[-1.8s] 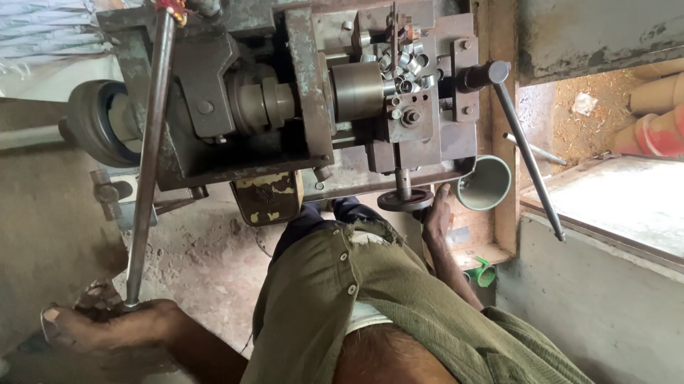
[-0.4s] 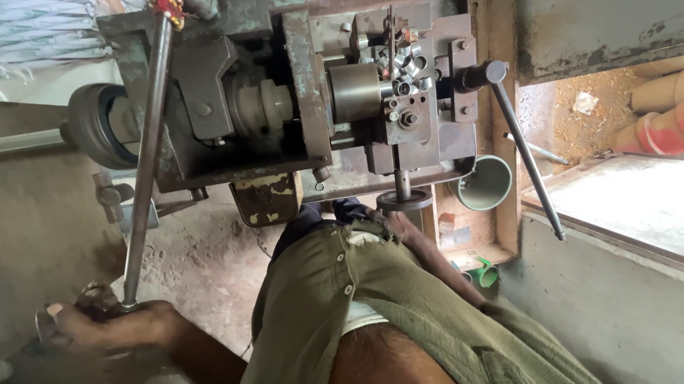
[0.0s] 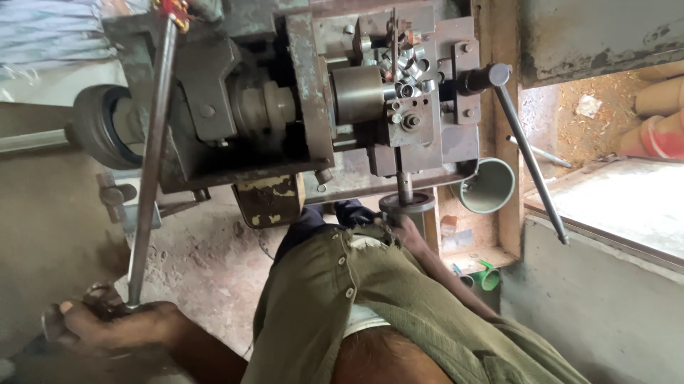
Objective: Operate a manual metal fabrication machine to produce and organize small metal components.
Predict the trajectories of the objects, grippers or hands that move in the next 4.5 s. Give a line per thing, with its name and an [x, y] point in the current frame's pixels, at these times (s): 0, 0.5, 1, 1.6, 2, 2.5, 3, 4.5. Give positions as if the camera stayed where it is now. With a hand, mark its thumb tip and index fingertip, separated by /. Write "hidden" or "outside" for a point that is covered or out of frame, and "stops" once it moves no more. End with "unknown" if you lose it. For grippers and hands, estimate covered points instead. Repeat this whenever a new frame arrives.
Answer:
long steel lever with red cloth: [152, 158] [154, 159] [153, 162] [154, 164] [152, 161] [153, 164] [153, 164] [159, 181]
left hand: [69, 309]/[57, 295] [74, 315]/[65, 297] [97, 320]/[79, 295] [132, 319]/[83, 303] [107, 308]/[58, 310] [103, 315]/[72, 302] [102, 305]/[72, 305] [93, 319]/[60, 319]
right hand: [398, 212]/[387, 213] [454, 190]/[424, 199] [450, 191]/[419, 209] [399, 220]/[388, 222] [390, 215]/[384, 212] [396, 221]/[391, 217] [452, 189]/[425, 197] [404, 220]/[404, 210]

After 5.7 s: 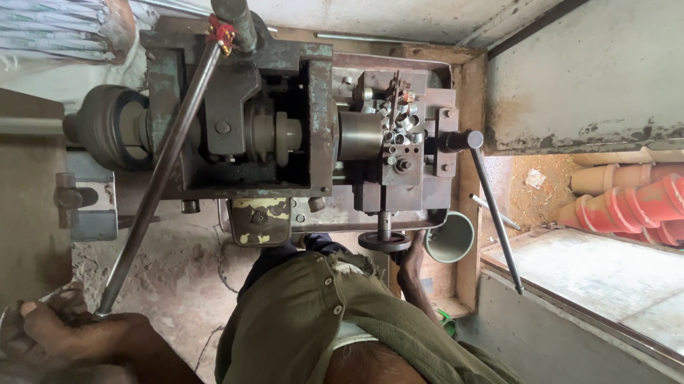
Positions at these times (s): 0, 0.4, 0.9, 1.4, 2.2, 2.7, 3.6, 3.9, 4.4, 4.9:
long steel lever with red cloth: [160, 177] [155, 166] [176, 170] [157, 166] [167, 167] [157, 172] [156, 162] [150, 163] [156, 167] [149, 168]
left hand: [40, 318]/[31, 295] [66, 299]/[27, 298] [59, 315]/[52, 303] [18, 307]/[3, 294] [81, 289]/[31, 301] [77, 307]/[39, 306] [78, 296]/[23, 295] [74, 310]/[27, 306] [72, 305]/[27, 304] [65, 308]/[26, 312]
right hand: [426, 234]/[394, 241] [368, 243]/[366, 243] [377, 247]/[369, 241] [400, 252]/[396, 243] [431, 235]/[399, 238] [379, 244]/[375, 245] [367, 256]/[361, 253] [377, 246]/[370, 248] [427, 237]/[396, 242] [425, 235]/[394, 240]

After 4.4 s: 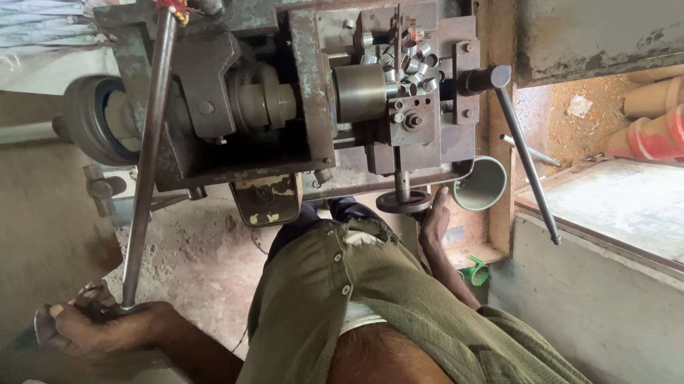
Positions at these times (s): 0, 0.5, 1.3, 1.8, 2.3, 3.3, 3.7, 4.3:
left hand: [96, 300]/[55, 303] [94, 301]/[59, 309] [126, 300]/[93, 307] [58, 317]/[55, 294] [107, 283]/[67, 298] [99, 294]/[61, 300] [106, 297]/[77, 305] [113, 286]/[56, 305]
right hand: [448, 190]/[416, 198] [446, 189]/[413, 196] [396, 206]/[387, 199] [412, 209]/[408, 203] [447, 190]/[418, 195] [415, 211]/[408, 218] [397, 205]/[383, 199] [389, 213]/[388, 215]

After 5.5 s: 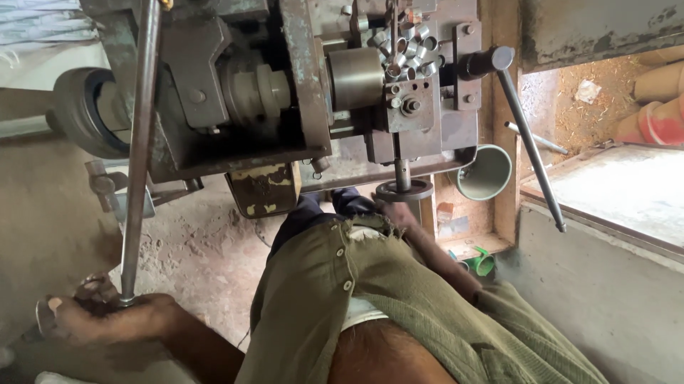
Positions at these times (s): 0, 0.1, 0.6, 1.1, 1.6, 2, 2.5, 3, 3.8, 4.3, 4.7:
long steel lever with red cloth: [139, 147] [141, 150] [152, 152] [138, 149] [142, 150] stops
left hand: [114, 309]/[63, 303] [112, 304]/[64, 302] [116, 298]/[81, 303] [106, 302]/[59, 304] [102, 294]/[59, 298] [93, 299]/[63, 295] [98, 298]/[65, 296] [115, 296]/[79, 308] [96, 296]/[59, 301] [104, 295]/[65, 306] [112, 290]/[70, 303]
right hand: [383, 197]/[380, 197] [403, 198]/[398, 201] [392, 195]/[383, 195] [397, 207]/[397, 206] [452, 183]/[421, 190] [452, 182]/[421, 191] [403, 195]/[400, 201] [401, 195]/[390, 192] [440, 187]/[416, 195] [452, 182]/[419, 193] [387, 197]/[387, 208]

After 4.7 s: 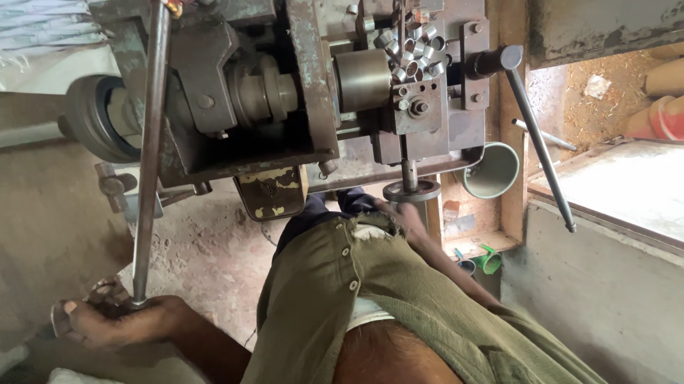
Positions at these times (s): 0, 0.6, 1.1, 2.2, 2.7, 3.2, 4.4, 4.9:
left hand: [119, 289]/[78, 302] [125, 293]/[101, 308] [114, 293]/[72, 306] [115, 289]/[74, 306] [122, 295]/[71, 302] [111, 292]/[70, 311] [103, 301]/[75, 311] [109, 288]/[72, 301]
right hand: [393, 194]/[392, 204] [400, 193]/[388, 191] [420, 196]/[416, 194] [438, 185]/[417, 199] [411, 208]/[408, 212] [397, 203]/[391, 204] [460, 177]/[426, 183] [386, 193]/[388, 196]

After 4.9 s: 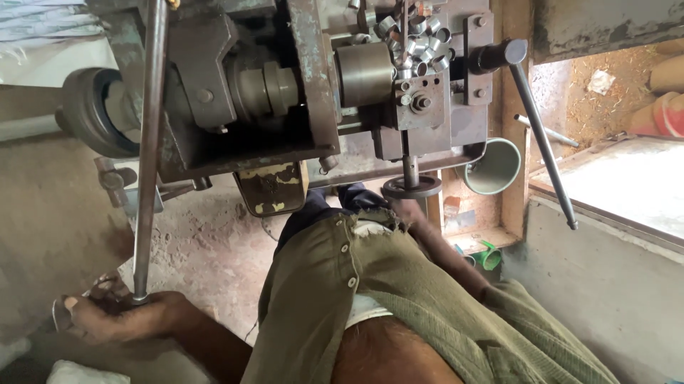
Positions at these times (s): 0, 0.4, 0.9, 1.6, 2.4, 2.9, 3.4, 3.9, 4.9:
long steel lever with red cloth: [149, 146] [155, 149] [150, 149] [149, 149] [149, 149] [163, 153] [148, 151] stops
left hand: [110, 289]/[73, 302] [119, 292]/[91, 308] [114, 285]/[74, 305] [102, 300]/[78, 299] [115, 293]/[77, 304] [128, 292]/[99, 309] [104, 299]/[74, 304] [115, 295]/[78, 312] [107, 295]/[76, 303]
right hand: [387, 192]/[389, 195] [394, 200]/[388, 194] [422, 201]/[419, 198] [461, 176]/[427, 183] [389, 195]/[393, 198] [400, 193]/[397, 187] [420, 201]/[416, 197] [458, 178]/[426, 185] [421, 194]/[415, 195]

